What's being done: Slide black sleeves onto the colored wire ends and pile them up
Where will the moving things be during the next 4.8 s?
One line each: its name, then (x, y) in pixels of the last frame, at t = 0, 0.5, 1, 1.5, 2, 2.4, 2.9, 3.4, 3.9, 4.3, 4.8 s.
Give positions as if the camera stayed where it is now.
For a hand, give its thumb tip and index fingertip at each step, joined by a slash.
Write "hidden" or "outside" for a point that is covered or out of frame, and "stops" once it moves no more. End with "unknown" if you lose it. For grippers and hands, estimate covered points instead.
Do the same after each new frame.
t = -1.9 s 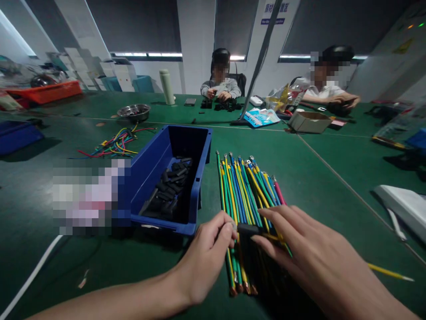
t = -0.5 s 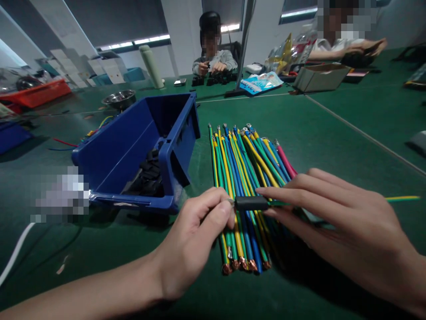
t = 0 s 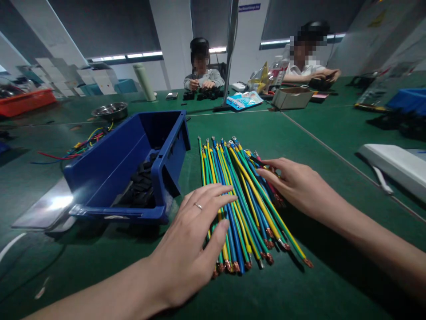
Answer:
yellow-green wire with black sleeve: (276, 174) (250, 177) (284, 175) (273, 187) (268, 190) (268, 194) (265, 191) (264, 193) (263, 189) (261, 196) (260, 190)
pile of colored wires: (238, 200) (224, 195) (219, 189) (221, 192) (223, 195) (223, 194) stops
left hand: (225, 222)/(240, 205) (224, 222)/(231, 210) (242, 242)/(244, 199) (236, 228)/(232, 195) (235, 229)/(231, 196) (240, 236)/(237, 195) (233, 230)/(235, 209) (232, 224)/(232, 196) (230, 225)/(231, 194) (227, 224)/(231, 197) (233, 227)/(237, 198)
right hand: (259, 171)/(259, 168) (238, 172)/(242, 176) (262, 170)/(255, 170) (255, 186)/(238, 179) (252, 189)/(235, 180) (240, 193)/(227, 176) (251, 194)/(233, 191) (259, 193)/(239, 192) (257, 194)/(233, 187) (249, 206)/(226, 200) (252, 193)/(228, 186)

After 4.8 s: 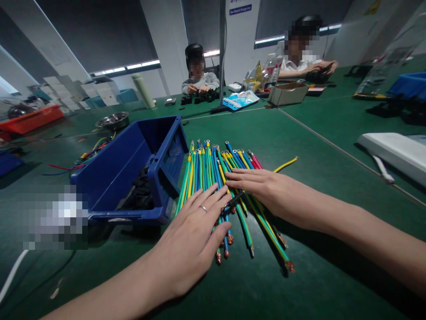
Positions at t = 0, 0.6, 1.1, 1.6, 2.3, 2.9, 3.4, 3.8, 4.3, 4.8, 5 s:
yellow-green wire with black sleeve: (256, 187) (283, 161) (275, 172) (273, 195) (261, 196) (261, 197) (265, 194) (261, 188) (264, 195) (268, 205) (274, 208)
left hand: (230, 224)/(234, 195) (228, 220)/(227, 188) (235, 227)/(229, 189) (216, 199)/(221, 206) (210, 203)/(205, 234) (212, 202)/(216, 229) (210, 202)/(211, 222) (211, 206)/(213, 216) (215, 204)/(220, 217) (218, 216)/(217, 235) (219, 216)/(219, 231)
right hand: (248, 190)/(225, 185) (272, 162)/(260, 162) (260, 170)/(253, 171) (249, 203)/(241, 197) (249, 205)/(231, 194) (248, 206)/(230, 194) (249, 193)/(238, 193) (248, 193)/(237, 191) (249, 194)/(237, 194) (247, 209)/(236, 203) (249, 211)/(239, 204)

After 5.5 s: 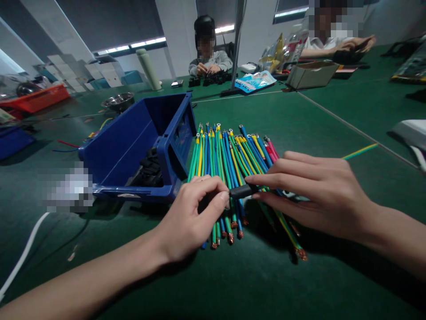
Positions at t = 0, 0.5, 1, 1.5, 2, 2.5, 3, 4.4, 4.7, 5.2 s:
yellow-green wire with black sleeve: (290, 188) (289, 176) (284, 175) (285, 176) (283, 175) (284, 175) (283, 176) (292, 179) (294, 178) (307, 155)
left hand: (228, 191)/(226, 209) (224, 181)/(225, 205) (225, 185)/(223, 197) (225, 186)/(225, 197) (226, 185)/(226, 196) (228, 187)/(227, 199) (227, 188)/(225, 199) (226, 182)/(223, 200) (226, 182)/(223, 200) (224, 187)/(231, 189)
right hand: (261, 192)/(251, 184) (266, 179)/(251, 175) (266, 180)/(253, 178) (263, 181)/(252, 180) (264, 180)/(254, 179) (263, 181)/(254, 178) (261, 181)/(254, 179) (265, 181)/(261, 183) (265, 180)/(262, 182) (287, 150)/(284, 147)

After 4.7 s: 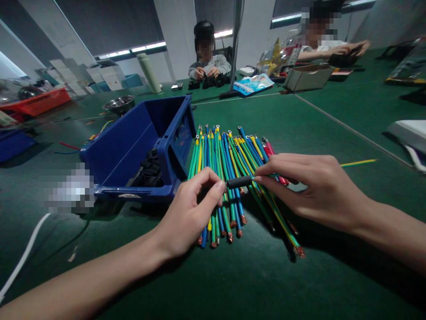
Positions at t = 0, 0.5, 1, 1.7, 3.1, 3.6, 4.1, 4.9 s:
yellow-green wire with black sleeve: (290, 176) (303, 154) (309, 176) (301, 180) (349, 150) (350, 152) (364, 160) (364, 160)
left hand: (225, 182)/(221, 200) (222, 187)/(230, 189) (228, 194)/(236, 206) stops
right hand: (262, 180)/(260, 182) (284, 150)/(281, 147) (283, 154)/(278, 145) (284, 156)/(291, 161) (332, 152)/(344, 142) (331, 151)/(342, 142) (281, 147)/(279, 144) (277, 163)/(280, 163)

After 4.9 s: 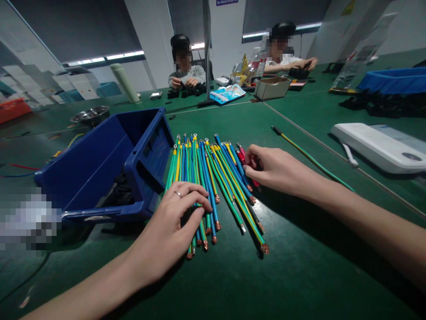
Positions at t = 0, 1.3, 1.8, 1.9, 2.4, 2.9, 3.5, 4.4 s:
short red wire with ring terminal: hidden (249, 160) (245, 155) (246, 154) (254, 152) (251, 151) (254, 135) (242, 142)
short red wire with copper end: hidden (251, 169) (253, 169) (237, 157) stops
left hand: (203, 204)/(210, 216) (204, 205)/(209, 217) (204, 205)/(210, 217) (204, 205)/(210, 217) (203, 205)/(209, 217) (202, 205)/(210, 216) (78, 162)/(72, 129) (129, 167)/(124, 167)
right hand: (247, 167)/(250, 167) (251, 170)/(256, 168) (253, 157)/(247, 149) (256, 154)/(247, 147) (239, 165)/(248, 162) (244, 157)/(238, 156) (247, 145)/(249, 143) (244, 147)/(241, 148)

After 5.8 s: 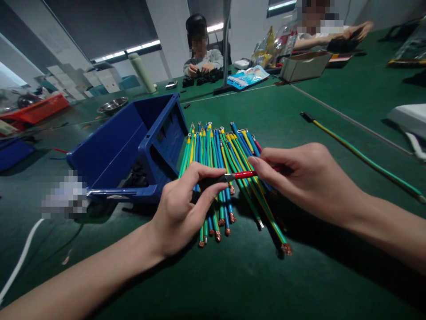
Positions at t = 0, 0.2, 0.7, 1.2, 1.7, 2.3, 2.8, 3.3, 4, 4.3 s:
short red wire with ring terminal: (249, 173) (247, 182) (259, 174) (259, 163) (256, 167) (252, 169) (254, 166) (250, 182) (247, 181) (246, 181)
black sleeve: (213, 180) (222, 187) (225, 181) (230, 171) (231, 173) (230, 171) (231, 170) (234, 182) stops
left hand: (222, 186)/(224, 175) (228, 196)/(234, 184) (235, 197)/(229, 168) (223, 182)/(224, 166) (225, 185)/(229, 168) (224, 181)/(231, 166) (220, 174)/(220, 183) (225, 184)/(226, 191) (223, 184)/(223, 194) (222, 184)/(221, 195)
right hand: (251, 164)/(276, 186) (248, 168)/(274, 190) (245, 174)/(252, 176) (250, 165)/(254, 164) (251, 166)/(245, 167) (242, 180)/(240, 171) (249, 171)/(244, 164) (248, 183)/(231, 175) (247, 182)/(241, 182) (246, 185)/(239, 182)

